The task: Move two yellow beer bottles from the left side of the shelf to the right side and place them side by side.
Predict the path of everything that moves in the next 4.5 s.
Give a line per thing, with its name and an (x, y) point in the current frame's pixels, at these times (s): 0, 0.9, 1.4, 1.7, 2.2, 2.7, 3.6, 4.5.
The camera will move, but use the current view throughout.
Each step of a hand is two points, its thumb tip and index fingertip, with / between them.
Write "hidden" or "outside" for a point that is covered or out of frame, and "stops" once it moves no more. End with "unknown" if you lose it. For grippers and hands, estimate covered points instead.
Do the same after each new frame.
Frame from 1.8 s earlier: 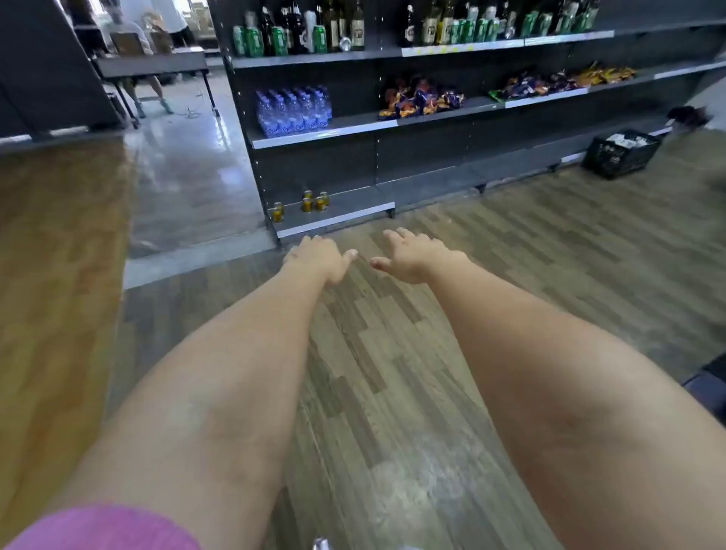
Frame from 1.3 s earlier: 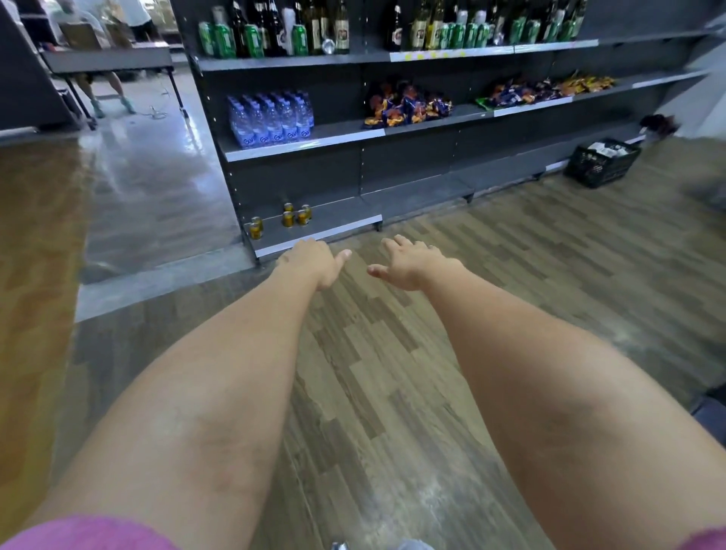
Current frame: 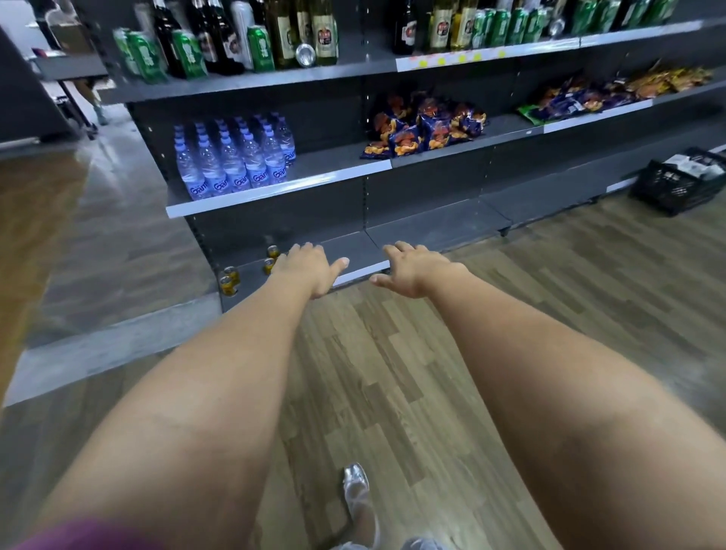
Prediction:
yellow beer bottle with gold foil neck: (324, 29) (324, 29) (324, 29) (324, 29) (324, 29) (322, 21) (341, 22) (341, 22)
green beer can: (304, 54) (304, 54) (304, 54) (304, 54) (304, 54) (304, 47) hidden (314, 39)
left hand: (344, 257)/(316, 254) (348, 134)/(328, 139) (350, 77)/(332, 79) (329, 50)/(314, 43) (313, 47)/(301, 33) (317, 48)/(307, 40) (320, 46)/(309, 38) (329, 49)/(306, 39)
right hand: (369, 274)/(386, 242) (373, 139)/(381, 122) (369, 87)/(372, 72) (349, 57)/(353, 41) (318, 21)/outside (313, 23)/(333, 10) (333, 28)/(348, 23) (333, 30)/(347, 24)

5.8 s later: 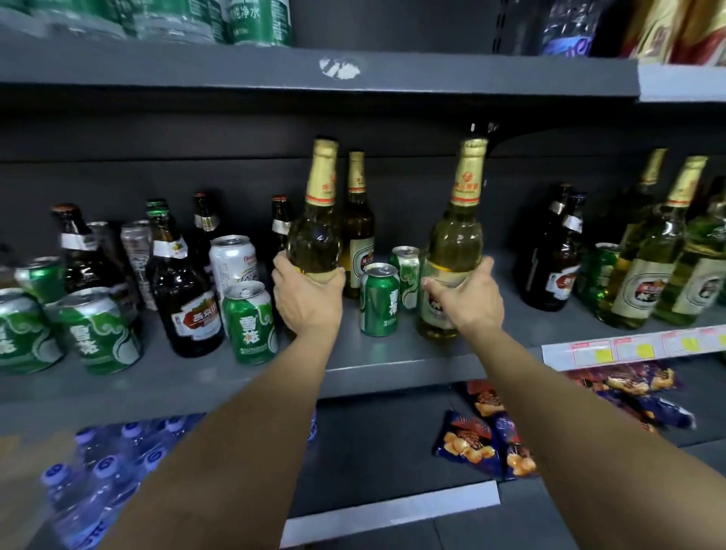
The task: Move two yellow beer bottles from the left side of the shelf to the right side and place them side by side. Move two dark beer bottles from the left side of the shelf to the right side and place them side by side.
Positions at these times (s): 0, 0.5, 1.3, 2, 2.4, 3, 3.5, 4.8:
yellow beer bottle with gold foil neck: (454, 249) outside outside outside outside outside outside hidden
yellow beer bottle with gold foil neck: (314, 247) (515, 295) outside outside outside outside outside hidden
left hand: (341, 266)/(288, 255) (572, 322)/(488, 315) outside outside outside outside outside outside
right hand: (426, 275)/(470, 268) outside outside outside outside outside outside outside

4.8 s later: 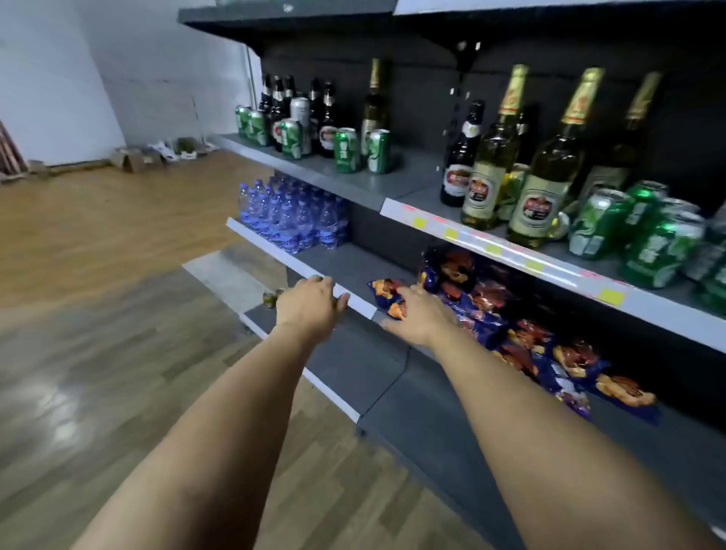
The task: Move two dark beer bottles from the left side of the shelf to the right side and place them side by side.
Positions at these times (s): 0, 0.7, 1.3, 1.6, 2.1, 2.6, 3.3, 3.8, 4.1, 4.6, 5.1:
dark beer bottle with orange cap: (267, 104) (267, 104) (267, 104) (267, 104) (267, 104) (267, 104) (267, 104) (277, 114) stops
left hand: (350, 290)/(333, 288) (227, 211)/(216, 213) (198, 175)/(193, 178) (212, 151)/(211, 151) (248, 132)/(242, 111) (266, 122)/(264, 113) (259, 110)/(255, 99) (277, 93)/(271, 91) (276, 92)/(276, 93) (269, 93)/(270, 92) (271, 106)/(268, 105)
right hand: (384, 322)/(403, 290) (258, 226)/(272, 209) (232, 175)/(248, 160) (246, 132)/(262, 124) (268, 109)/(288, 92) (274, 112)/(294, 98) (273, 117)/(292, 103) (274, 117)/(290, 107) (273, 116)/(289, 107) (268, 116)/(286, 104) (266, 119)/(283, 112)

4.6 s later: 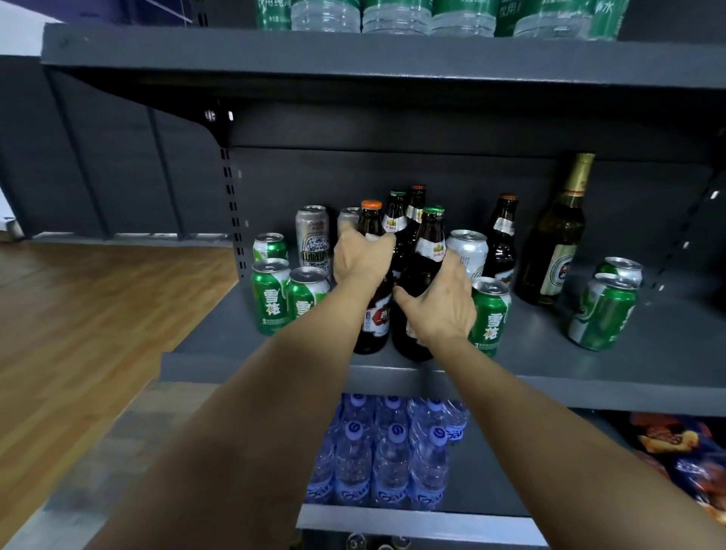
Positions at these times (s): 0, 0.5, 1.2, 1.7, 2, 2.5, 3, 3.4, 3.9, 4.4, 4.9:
dark beer bottle with orange cap: (371, 281) (371, 272) (483, 380) outside outside outside hidden hidden outside outside outside
dark beer bottle with green cap: (421, 286) (422, 282) (596, 387) outside hidden hidden hidden hidden hidden outside outside
left hand: (389, 235)/(362, 229) (396, 261)/(353, 254) (502, 332)/(449, 330) outside outside unknown
right hand: (395, 284)/(442, 253) (396, 291)/(438, 268) (550, 400)/(624, 373) outside unknown

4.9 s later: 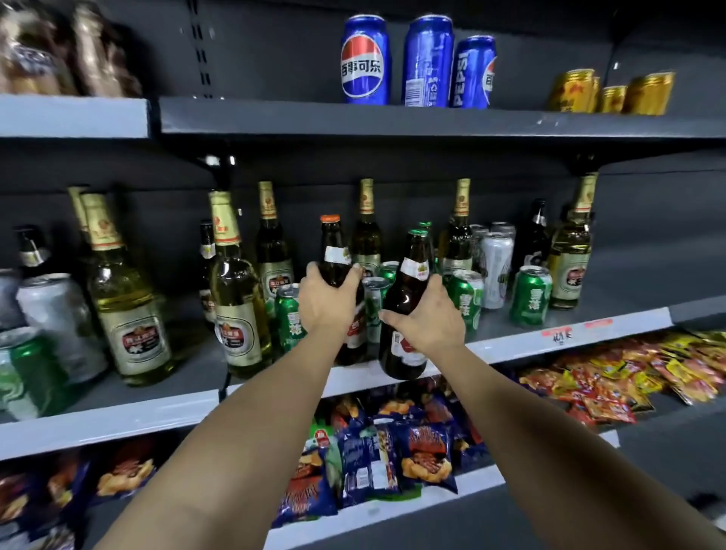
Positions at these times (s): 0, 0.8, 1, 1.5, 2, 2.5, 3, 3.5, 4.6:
dark beer bottle with orange cap: (340, 291) (352, 275) (345, 276) (352, 274) (379, 253) stops
dark beer bottle with green cap: (407, 306) (374, 292) (367, 297) (363, 297) (367, 296) (364, 297) (386, 294) (404, 291) (401, 286)
left hand: (354, 264)/(327, 272) (350, 265)/(324, 265) (341, 268)/(325, 263) (330, 245)/(327, 256) (376, 267)/(341, 250) (389, 294)/(339, 272) (406, 300)/(363, 273) (423, 300)/(383, 271) (350, 294)/(312, 268)
right hand: (380, 311)/(422, 289) (349, 302)/(385, 273) (342, 305)/(377, 280) (342, 307)/(375, 279) (402, 279)/(415, 272) (411, 280)/(440, 253) (413, 289)/(440, 252) (435, 274)/(446, 247) (378, 279)/(397, 245)

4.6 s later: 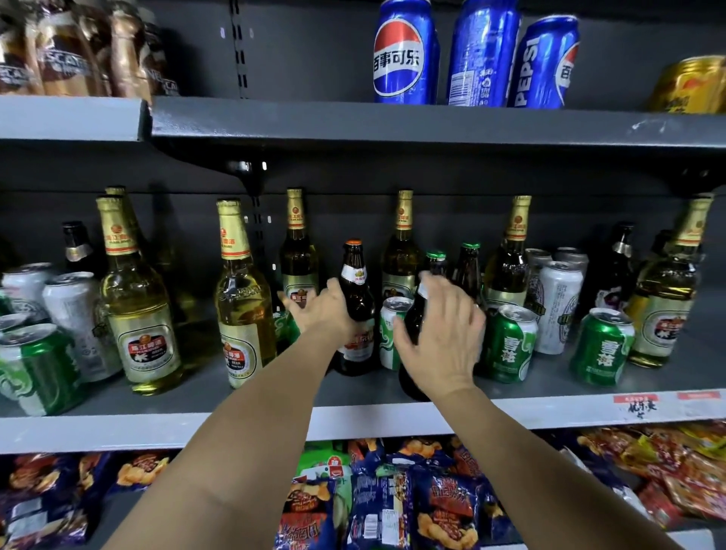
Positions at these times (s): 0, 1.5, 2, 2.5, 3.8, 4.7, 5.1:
left hand: (371, 320)/(333, 286) outside unknown
right hand: (398, 312)/(426, 273) outside unknown

